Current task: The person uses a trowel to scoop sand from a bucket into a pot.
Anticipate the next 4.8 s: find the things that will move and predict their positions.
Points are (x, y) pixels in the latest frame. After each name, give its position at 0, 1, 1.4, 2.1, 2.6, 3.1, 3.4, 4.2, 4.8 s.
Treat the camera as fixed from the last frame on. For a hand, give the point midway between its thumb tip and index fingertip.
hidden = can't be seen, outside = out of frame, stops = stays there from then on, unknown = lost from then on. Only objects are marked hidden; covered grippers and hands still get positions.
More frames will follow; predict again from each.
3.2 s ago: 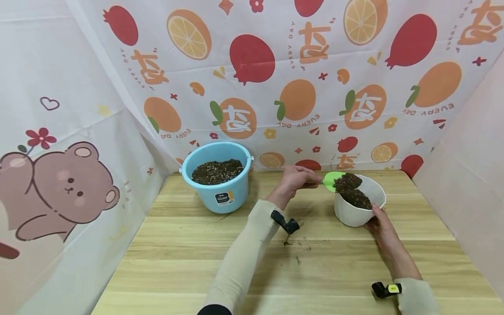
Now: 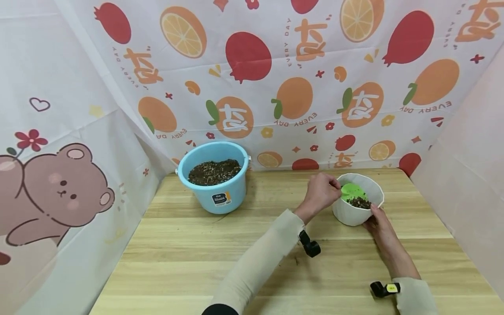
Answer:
green trowel with wooden handle: (346, 191) (347, 193) (346, 192) (346, 190) (345, 186) (341, 183) (337, 179) (330, 175) (313, 168)
left hand: (328, 192) (328, 195) (328, 196) (328, 197) (325, 191) (321, 187) (318, 183) (308, 179) (291, 173)

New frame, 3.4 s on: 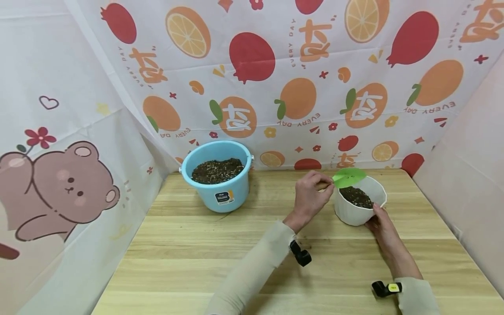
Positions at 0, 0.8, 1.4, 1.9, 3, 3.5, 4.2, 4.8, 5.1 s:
green trowel with wooden handle: (340, 179) (333, 175) (316, 168) (305, 163) (273, 156) (260, 153) (241, 153) (226, 153) (221, 154)
left hand: (321, 184) (311, 179) (294, 173) (282, 168) (249, 162) (235, 160) (215, 160) (200, 161) (196, 163)

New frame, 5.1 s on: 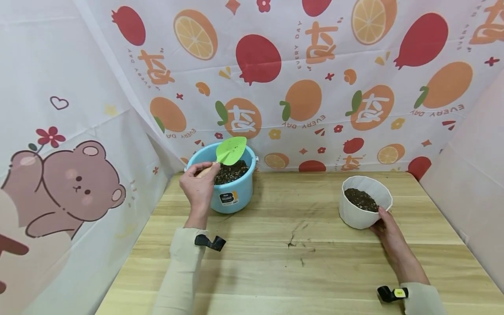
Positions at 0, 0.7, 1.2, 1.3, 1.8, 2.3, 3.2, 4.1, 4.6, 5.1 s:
green trowel with wooden handle: (226, 155) (219, 157) (215, 161) (216, 161) (210, 163) (208, 165) (210, 173) (215, 175) (218, 175) (219, 175)
left hand: (201, 163) (193, 166) (191, 168) (191, 167) (187, 169) (186, 170) (186, 175) (192, 173) (195, 174) (197, 175)

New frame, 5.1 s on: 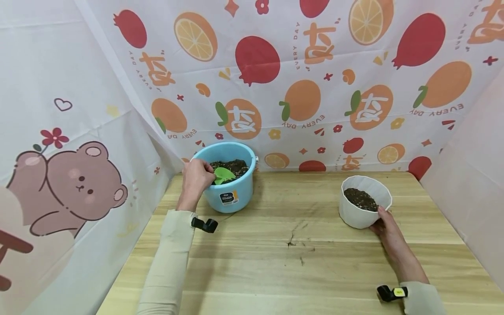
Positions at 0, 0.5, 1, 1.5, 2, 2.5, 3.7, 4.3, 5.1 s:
left hand: (197, 175) (199, 174) (198, 174) (199, 175) (201, 175) (203, 174) (203, 173) (206, 174) (207, 175)

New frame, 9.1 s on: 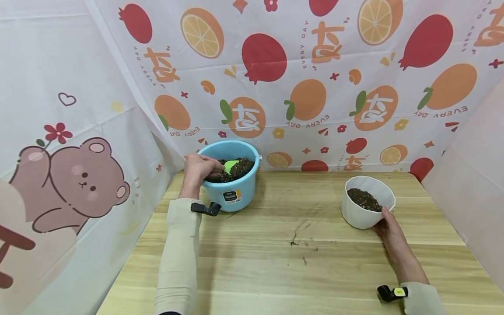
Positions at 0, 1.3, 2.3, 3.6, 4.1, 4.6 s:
green trowel with wooden handle: (228, 166) (224, 163) (224, 160) (239, 157) (246, 157) (254, 157)
left hand: (208, 166) (203, 163) (201, 158) (217, 156) (225, 155) (232, 156)

